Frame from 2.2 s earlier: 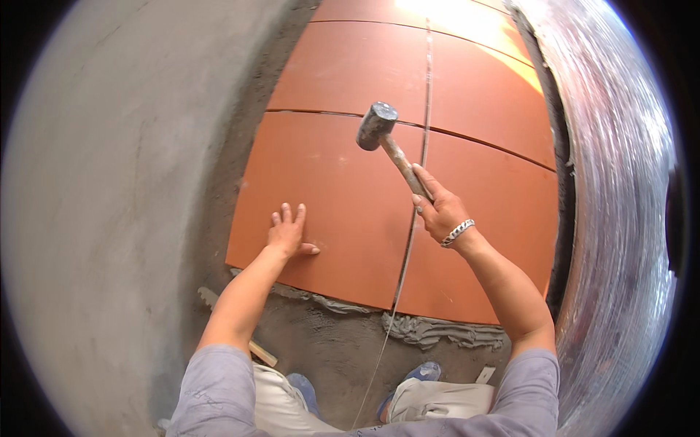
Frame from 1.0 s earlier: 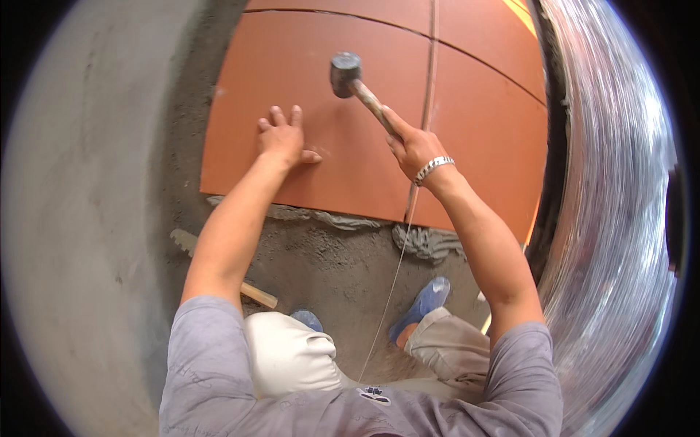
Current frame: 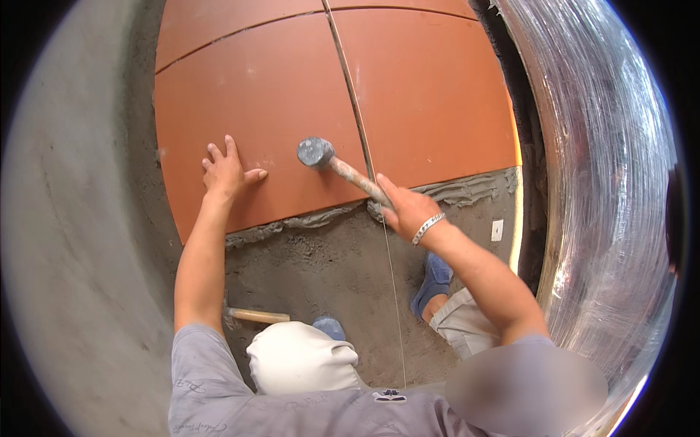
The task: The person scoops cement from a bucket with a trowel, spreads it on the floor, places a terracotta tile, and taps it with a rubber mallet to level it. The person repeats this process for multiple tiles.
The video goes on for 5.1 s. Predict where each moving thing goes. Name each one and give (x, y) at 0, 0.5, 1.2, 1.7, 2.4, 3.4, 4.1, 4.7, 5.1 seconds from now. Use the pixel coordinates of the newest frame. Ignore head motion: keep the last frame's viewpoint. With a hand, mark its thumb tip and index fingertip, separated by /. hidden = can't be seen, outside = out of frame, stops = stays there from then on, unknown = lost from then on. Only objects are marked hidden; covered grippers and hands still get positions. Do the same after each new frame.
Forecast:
rubber mallet with wooden handle: (341, 168) (311, 141) (328, 198) (344, 196) (346, 198) (358, 210) (362, 211) (285, 157) (255, 138)
left hand: (261, 176)/(226, 137) (278, 169)/(247, 118) unknown
right hand: (384, 210)/(382, 186) (337, 197)/(345, 188) (350, 236)/(360, 233) (359, 238)/(371, 237) (360, 239)/(373, 240) (372, 242)/(384, 242) (381, 245)/(393, 246) (308, 182)/(325, 180) (281, 169)/(302, 165)

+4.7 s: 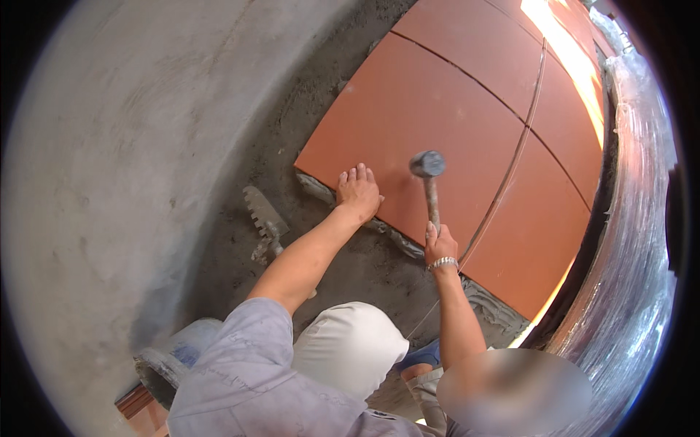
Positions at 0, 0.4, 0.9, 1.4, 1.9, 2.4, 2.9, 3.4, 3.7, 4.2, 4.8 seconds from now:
rubber mallet with wooden handle: (430, 189) (424, 157) (470, 55) (416, 84) (433, 79) (459, 110) (468, 171) (432, 220) (426, 238) (430, 241) (441, 217)
left hand: (379, 198)/(365, 168) (381, 199)/(368, 170) (381, 150)/(385, 102) (380, 151)/(384, 103) (380, 153)/(384, 104) (378, 153)/(381, 103) (371, 148)/(377, 99) (397, 167)/(405, 120) (406, 180)/(414, 126) stops
right hand: (431, 221)/(436, 228) (424, 195)/(431, 204) (457, 111)/(448, 118) (417, 112)/(422, 124) (430, 115)/(434, 128) (453, 145)/(454, 158) (455, 209)/(457, 219) (422, 263)/(423, 270) (416, 277)/(417, 285) (419, 277)/(421, 285) (424, 263)/(442, 248)

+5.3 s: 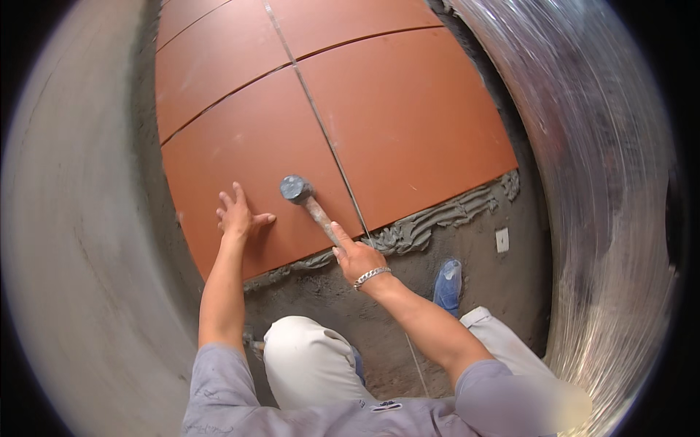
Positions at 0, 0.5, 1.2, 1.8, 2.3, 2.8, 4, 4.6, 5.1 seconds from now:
rubber mallet with wooden handle: (313, 208) (314, 208) (361, 113) (397, 124) (390, 144) (388, 152) (307, 218) (301, 217) (278, 220)
right hand: (337, 252)/(335, 222) (345, 250)/(344, 220) (378, 145)/(384, 122) (407, 161)/(416, 142) (407, 176)/(413, 159) (405, 187)/(412, 168) (335, 259)/(337, 230) (345, 245)/(339, 216) (327, 241)/(320, 213)

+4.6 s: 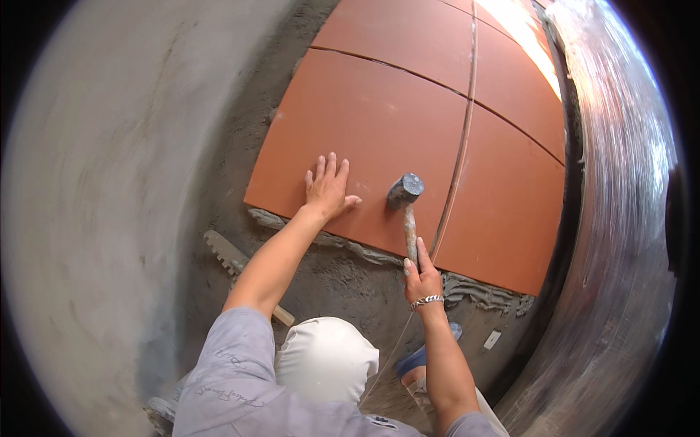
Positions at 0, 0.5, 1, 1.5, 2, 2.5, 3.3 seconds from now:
rubber mallet with wooden handle: (409, 215) (390, 202) (384, 140) (388, 153) stops
notched trowel with wooden handle: (235, 265) (235, 265) (235, 265) (235, 265) (231, 268) (230, 262) (527, 297)
left hand: (355, 202)/(343, 159) (334, 213)/(314, 164) (334, 214)/(313, 165) (269, 247)/(256, 228) (245, 281)/(238, 291) (253, 286)/(247, 289) (437, 305)/(444, 283)
right hand: (407, 261)/(420, 236) (398, 247)/(410, 222) (390, 189)/(404, 167) (470, 253)/(470, 253) (475, 375)/(484, 365) (504, 404)/(511, 399) (513, 346)/(530, 332)

